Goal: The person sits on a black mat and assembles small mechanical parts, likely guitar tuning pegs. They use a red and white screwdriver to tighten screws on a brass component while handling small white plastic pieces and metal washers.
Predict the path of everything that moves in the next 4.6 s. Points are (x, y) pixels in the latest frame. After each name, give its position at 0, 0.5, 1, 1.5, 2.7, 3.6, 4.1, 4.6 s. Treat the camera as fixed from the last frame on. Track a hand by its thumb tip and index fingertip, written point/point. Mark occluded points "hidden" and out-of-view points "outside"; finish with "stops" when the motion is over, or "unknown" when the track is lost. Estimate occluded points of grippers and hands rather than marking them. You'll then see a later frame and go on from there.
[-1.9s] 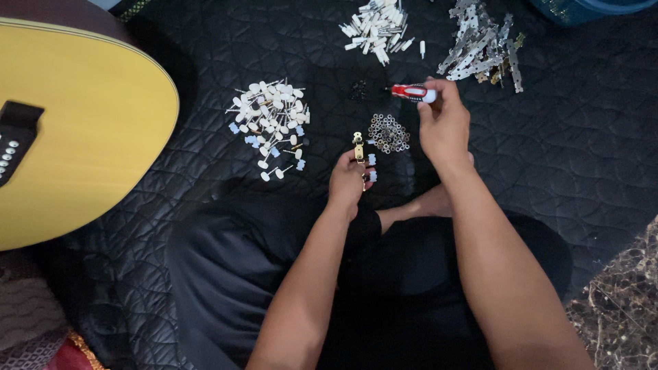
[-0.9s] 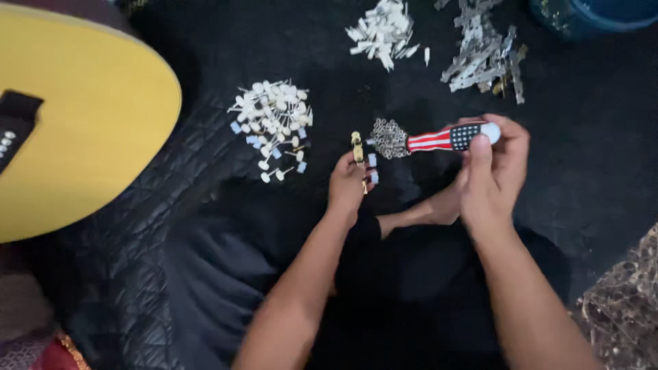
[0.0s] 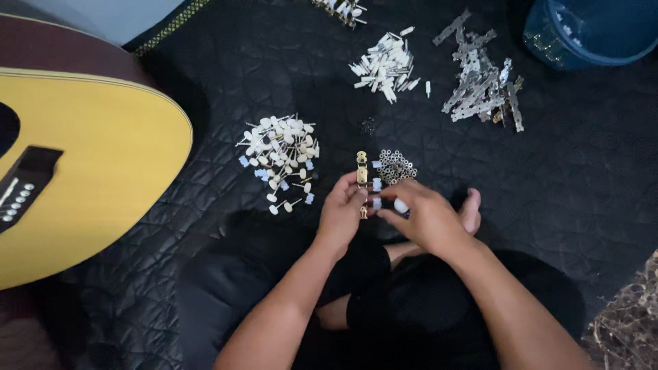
flag-patterned screwdriver: (401, 205) (398, 204) (398, 208) (398, 206) (412, 199) (410, 201) (411, 200) (436, 176)
blue-knobbed tuning peg: (376, 203) (380, 201) (381, 204) (380, 202) (402, 199) (400, 204) (400, 201) (413, 167)
right hand: (383, 210)/(380, 193) (383, 210)/(382, 198) (382, 211)/(382, 202) (386, 209)/(388, 205) (406, 202)/(408, 198) (406, 206)/(406, 202) (406, 205)/(408, 203) (413, 175)/(414, 169)

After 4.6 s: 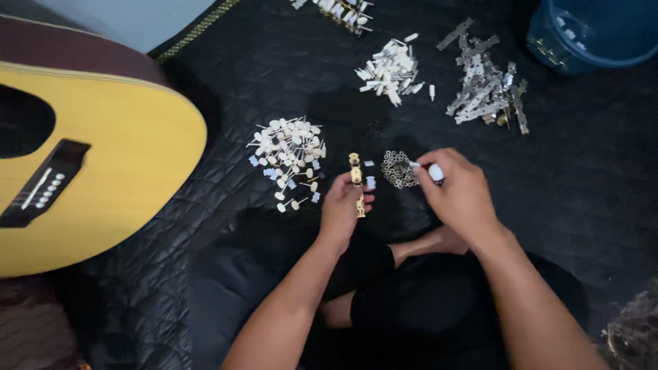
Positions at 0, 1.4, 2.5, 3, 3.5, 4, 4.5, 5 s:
flag-patterned screwdriver: (436, 173) (417, 196) (416, 197) (398, 191) (399, 192) (399, 190) (400, 189) (421, 174)
right hand: (413, 172)/(415, 166) (402, 200)/(403, 186) (404, 202)/(402, 186) (382, 194)/(383, 179) (385, 192)/(382, 177) (384, 192)/(382, 178) (385, 193)/(383, 179) (400, 176)/(399, 164)

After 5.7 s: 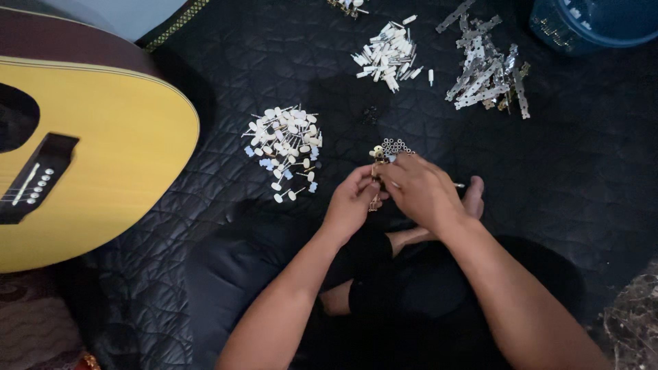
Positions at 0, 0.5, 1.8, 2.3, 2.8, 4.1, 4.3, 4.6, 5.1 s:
flag-patterned screwdriver: (456, 185) (448, 177) (410, 161) (392, 163) (397, 178) (399, 160) (389, 167) (393, 163) (397, 162)
brass tuner plate assembly: (376, 177) (377, 180) (369, 175) (360, 172) (359, 170) (344, 169) (345, 169) (351, 170) (359, 172)
blue-knobbed tuning peg: hidden hidden (382, 178) (372, 174) (371, 171) (356, 174) (357, 175) (362, 175) (372, 174)
left hand: (377, 186)/(380, 167) (372, 189)/(380, 173) (370, 182)/(371, 167) (362, 179)/(362, 163) (360, 180)/(361, 166) (344, 178)/(347, 167) (345, 179)/(348, 167) (348, 180)/(351, 167) (359, 181)/(360, 167)
right hand: (380, 176)/(382, 174) (386, 185)/(387, 186) (415, 154)/(434, 139) (394, 165)/(412, 141) (404, 190)/(405, 173) (383, 171)/(388, 166) (382, 181)/(381, 176) (385, 176)/(386, 169) (375, 177)/(384, 164)

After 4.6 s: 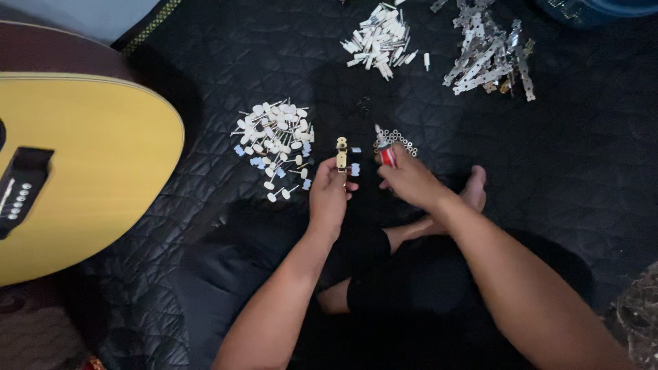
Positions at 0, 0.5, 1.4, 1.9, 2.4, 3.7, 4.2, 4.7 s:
flag-patterned screwdriver: (387, 155) (389, 155) (390, 154) (394, 151) (411, 139) (396, 157) (398, 151) (351, 115)
brass tuner plate assembly: (342, 164) (351, 166) (357, 169) (352, 165) (349, 165) (351, 163) (354, 164) (359, 168)
blue-knobbed tuning peg: (355, 170) (365, 168) (368, 176) (360, 173) (362, 172) (365, 166) (368, 165) (371, 179)
white tuner roller post: hidden hidden hidden (365, 163) (381, 143) (369, 157) (368, 152) (329, 127)
left hand: (340, 175)/(343, 161) (351, 175)/(353, 161) (356, 180)/(359, 165) (350, 174)/(359, 158) (348, 169)/(355, 160) (354, 170)/(354, 155) (359, 170)/(358, 157) (362, 176)/(365, 167)
right hand: (378, 169)/(380, 162) (367, 172)/(377, 157) (368, 169)/(375, 165) (367, 172)/(372, 160) (383, 154)/(389, 145) (376, 161)/(381, 151) (376, 160)/(387, 150) (340, 128)/(354, 120)

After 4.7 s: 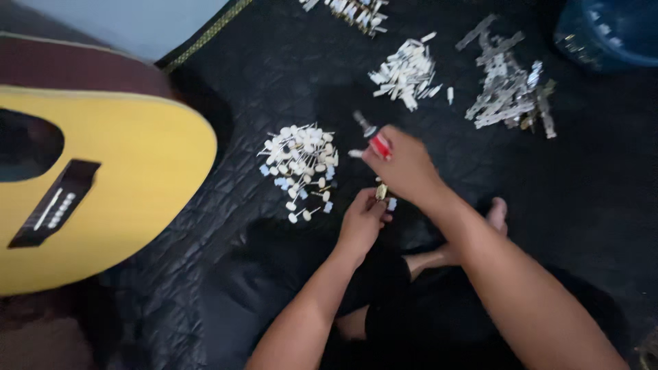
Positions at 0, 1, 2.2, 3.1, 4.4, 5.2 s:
flag-patterned screwdriver: (378, 143) (441, 203) (558, 170) (403, 204) (411, 196) (472, 173)
left hand: (383, 202)/(386, 193) (379, 195)/(385, 188) (376, 195)/(383, 186) (377, 197)/(385, 184) (374, 188)/(386, 190) (378, 186)/(388, 191)
right hand: (367, 155)/(380, 148) (420, 211)/(432, 210) (578, 151)/(548, 148) (399, 214)/(392, 195) (398, 203)/(404, 195) (446, 169)/(444, 160)

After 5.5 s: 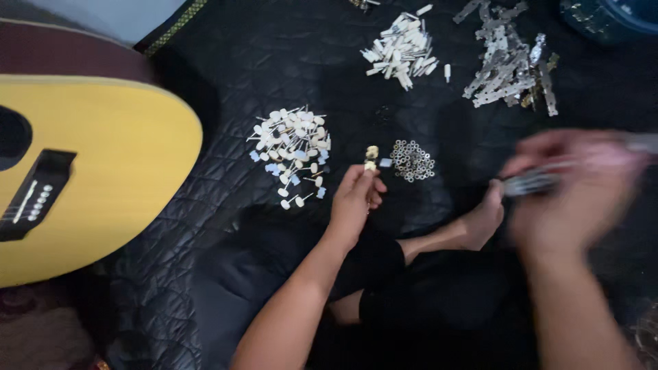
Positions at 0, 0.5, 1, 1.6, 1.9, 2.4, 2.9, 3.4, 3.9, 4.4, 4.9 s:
flag-patterned screwdriver: (571, 170) (422, 176) (416, 172) (418, 169) (418, 169) (417, 168) (403, 181) (407, 183) (404, 185) (406, 190) (398, 184)
brass tuner plate assembly: (370, 166) (369, 171) (376, 180) (379, 170) (379, 172) (376, 176) (366, 168) (364, 165) (364, 167) (365, 174) (370, 177)
left hand: (370, 172)/(379, 175) (368, 175)/(369, 156) (377, 179)/(377, 159) (376, 179)/(381, 160) (377, 179)/(383, 158) (375, 179)/(380, 161) (368, 174)/(367, 159) (365, 174)/(365, 157) (366, 175)/(366, 158) (368, 176)/(368, 159) (371, 179)/(372, 164)
right hand: (573, 145)/(548, 143) (407, 183)/(420, 167) (403, 180)/(412, 167) (395, 182)/(407, 172) (393, 185)/(406, 174) (395, 180)/(412, 167) (406, 194)/(402, 168) (407, 195)/(399, 170) (404, 196)/(395, 175) (405, 196)/(403, 181) (403, 197)/(409, 197)

